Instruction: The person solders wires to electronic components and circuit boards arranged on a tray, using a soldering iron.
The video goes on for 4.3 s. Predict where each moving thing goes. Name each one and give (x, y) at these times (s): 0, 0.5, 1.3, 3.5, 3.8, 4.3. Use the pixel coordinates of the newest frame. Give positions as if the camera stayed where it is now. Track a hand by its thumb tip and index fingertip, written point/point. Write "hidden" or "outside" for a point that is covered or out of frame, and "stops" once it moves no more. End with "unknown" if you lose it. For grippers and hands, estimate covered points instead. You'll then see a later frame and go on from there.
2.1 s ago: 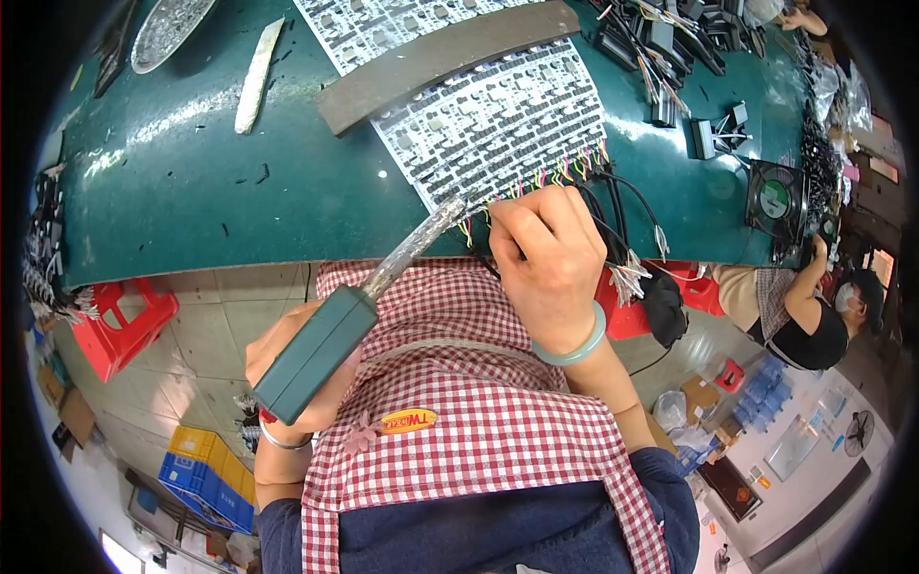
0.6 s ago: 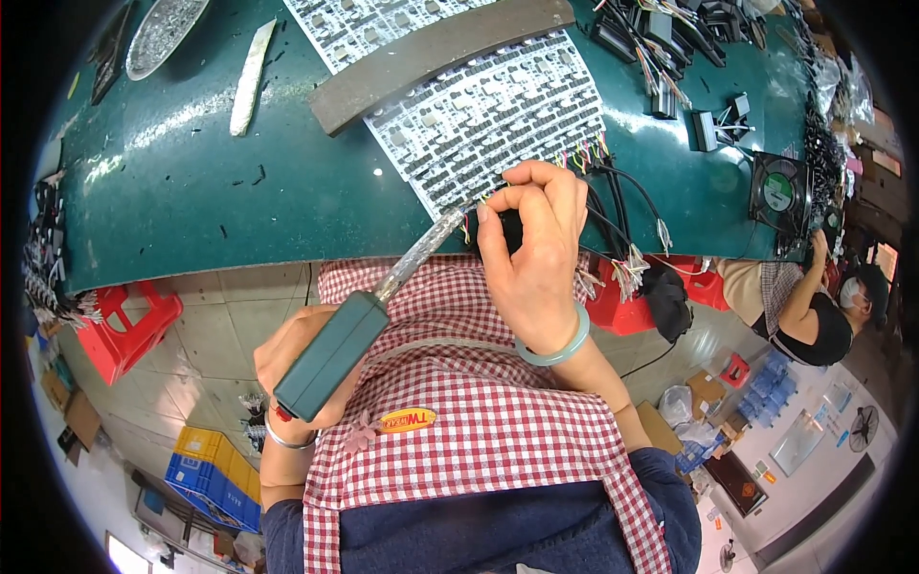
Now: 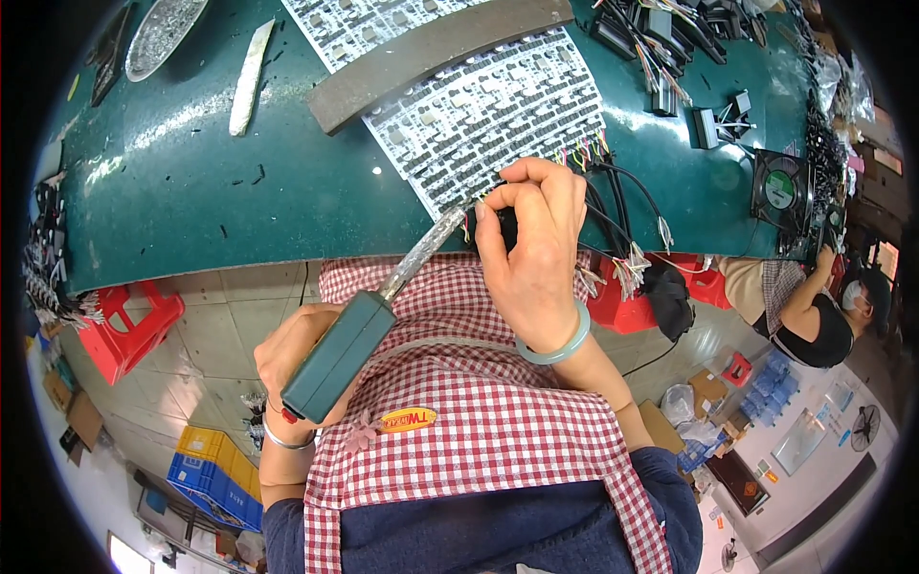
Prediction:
green soldering gun: (355, 333) (356, 333) (329, 334) (357, 314) (358, 313) (256, 335)
left hand: (358, 343)/(343, 327) (354, 342)/(344, 325) (347, 348)/(335, 325) (364, 335)/(349, 289) (365, 336)/(352, 292) (314, 355)/(276, 296)

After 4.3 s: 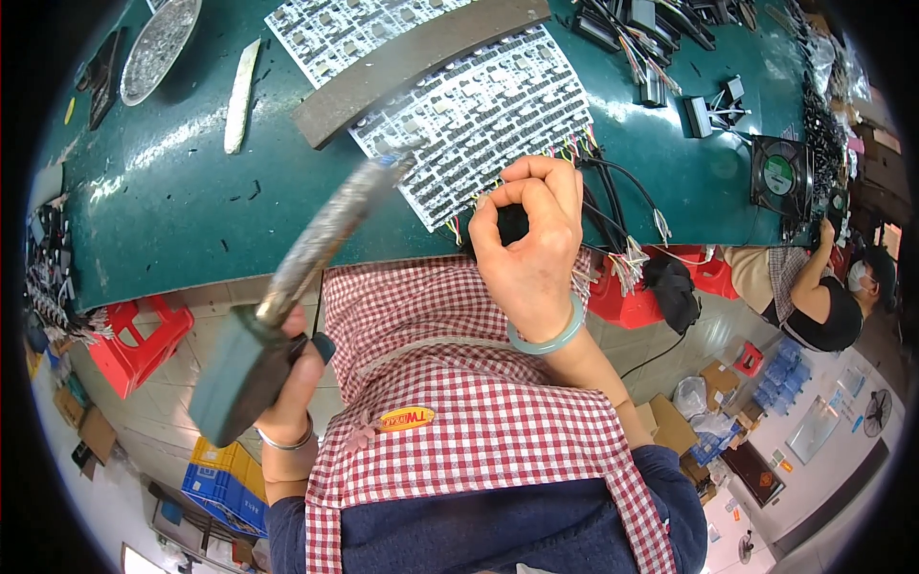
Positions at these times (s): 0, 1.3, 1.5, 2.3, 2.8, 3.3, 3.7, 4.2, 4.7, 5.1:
green soldering gun: (258, 344) (167, 276) (174, 282) (318, 332) (340, 338) (343, 337) (340, 341) (347, 341) (348, 341) (338, 344)
black cable with colored wire ends: hidden outside outside (476, 222) (470, 227) (467, 225) stops
left hand: (314, 361)/(276, 306) (216, 287)/(172, 260) (229, 289)/(179, 260) (346, 359)/(327, 328) (354, 360)/(346, 338) (361, 361)/(344, 336) (357, 363)/(341, 339) (356, 362)/(339, 341) (354, 361)/(339, 332) (352, 364)/(337, 329)
right hand: (491, 206)/(501, 200) outside outside (485, 227)/(474, 213) (482, 230)/(473, 214) (483, 229)/(472, 215) (480, 231)/(467, 216) stops

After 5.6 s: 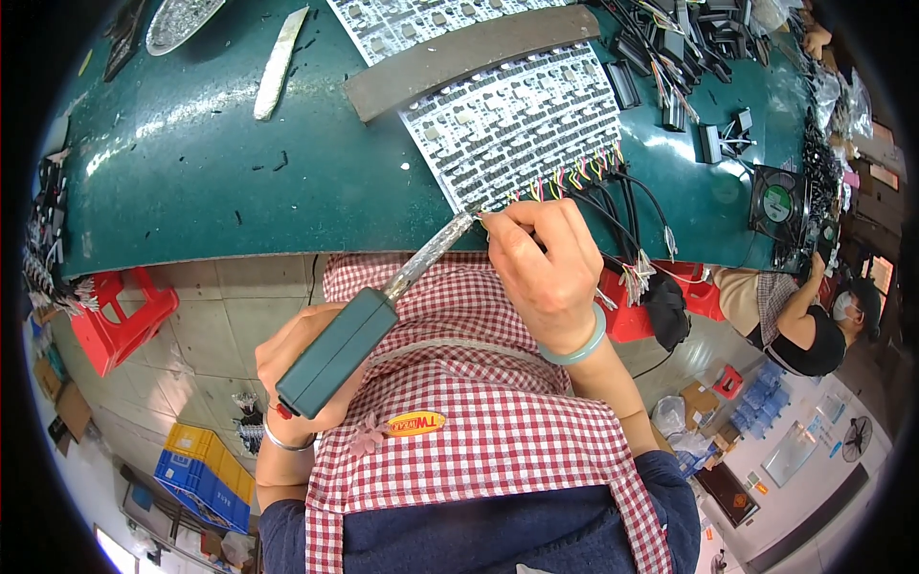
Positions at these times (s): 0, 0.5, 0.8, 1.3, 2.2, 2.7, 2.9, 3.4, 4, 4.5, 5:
green soldering gun: (353, 330) (349, 322) (274, 338) (112, 237) (332, 316) (334, 307) (330, 307) (314, 302) (283, 295) (110, 135) (230, 251)
left hand: (362, 353)/(349, 325) (358, 359)/(349, 334) (305, 365)/(278, 331) (162, 263)/(124, 224) (342, 355)/(328, 324) (344, 351)/(331, 318) (344, 351)/(330, 321) (332, 351)/(311, 296) (314, 351)/(289, 282) (139, 151)/(123, 138) (224, 305)/(250, 278)

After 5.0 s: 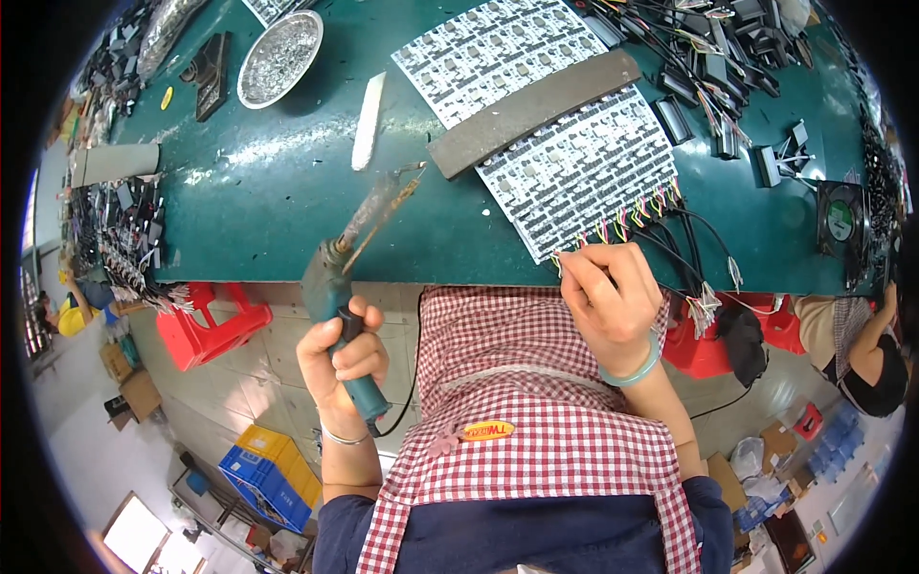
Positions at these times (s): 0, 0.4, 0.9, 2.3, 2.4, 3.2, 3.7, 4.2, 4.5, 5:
green soldering gun: (333, 280) (342, 297) (401, 375) (442, 369) (441, 369) (431, 372) (430, 371) (430, 370) (423, 368) (433, 365)
left hand: (325, 323)/(351, 303) (329, 330)/(355, 313) (420, 387)/(410, 361) (448, 371)/(441, 354) (448, 371)/(441, 353) (444, 380)/(434, 355) (442, 381)/(434, 356) (445, 380)/(436, 355) (437, 377)/(432, 359) (440, 374)/(439, 354)

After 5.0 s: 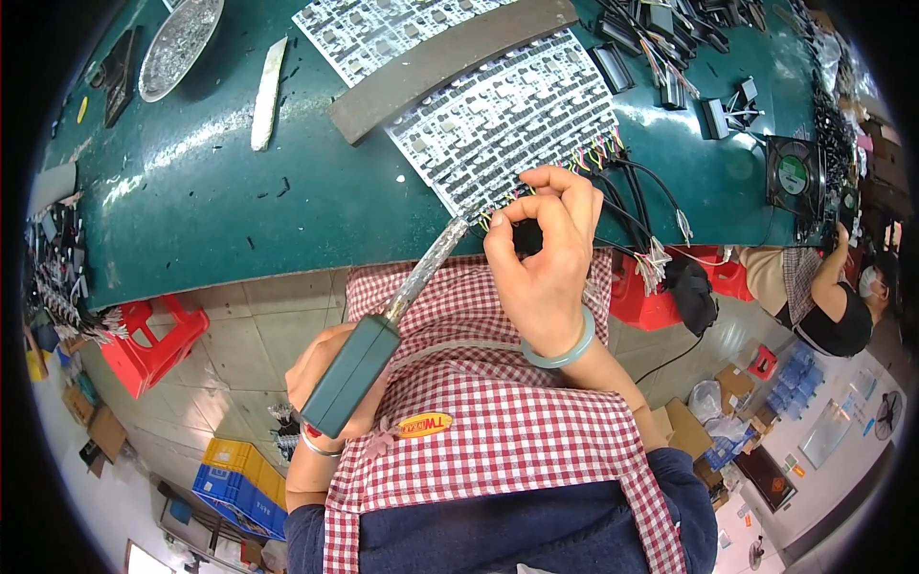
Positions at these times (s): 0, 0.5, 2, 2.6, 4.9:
green soldering gun: (365, 353) (377, 344) (345, 344) (331, 345) (367, 331)
left hand: (375, 362)/(369, 340) (389, 355)/(377, 328) (365, 357)/(350, 327) (364, 362)/(346, 337) (371, 356)/(359, 332)

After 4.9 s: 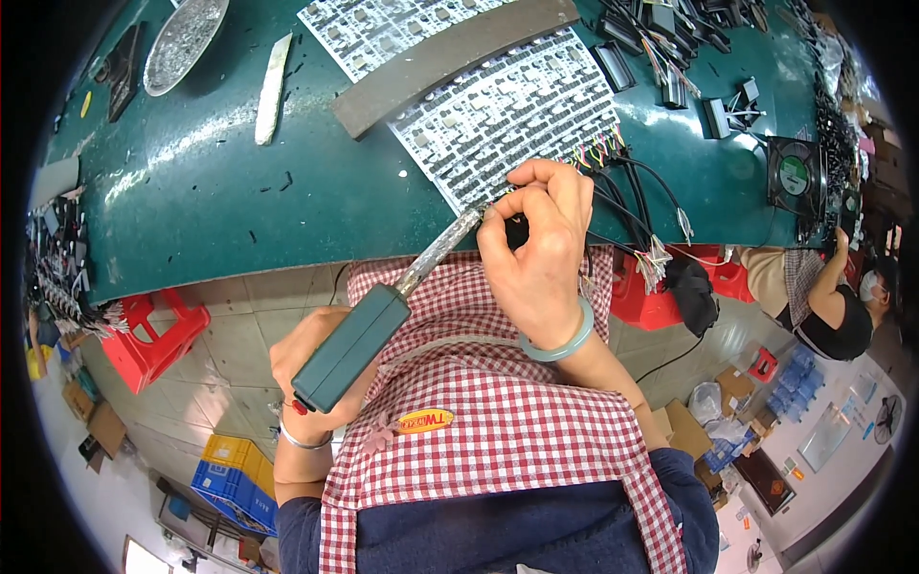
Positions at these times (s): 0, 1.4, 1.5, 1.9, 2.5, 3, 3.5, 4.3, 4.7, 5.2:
green soldering gun: (368, 326) (332, 334) (333, 334) (335, 337) (359, 337) (369, 335) (371, 338) (343, 343) (295, 303) (327, 285)
black cable with colored wire ends: (498, 220) (491, 219) (492, 221) (495, 224) (490, 223) (490, 221) (489, 220) (490, 218) (511, 250) (511, 250)
left hand: (371, 351)/(360, 327) (359, 353)/(342, 324) (359, 350)/(342, 323) (361, 354)/(344, 328) (370, 357)/(361, 336) (374, 355)/(365, 335) (375, 353)/(361, 337) (363, 354)/(347, 334) (334, 321)/(305, 284) (374, 306)/(337, 258)
right hand: (497, 217)/(505, 219) (499, 213)/(503, 198) (500, 212)/(503, 198) (492, 218)/(501, 211) (496, 220)/(501, 213) (495, 219)/(499, 210) (496, 216)/(496, 209) (495, 216)/(496, 209) (572, 170)/(572, 162) outside

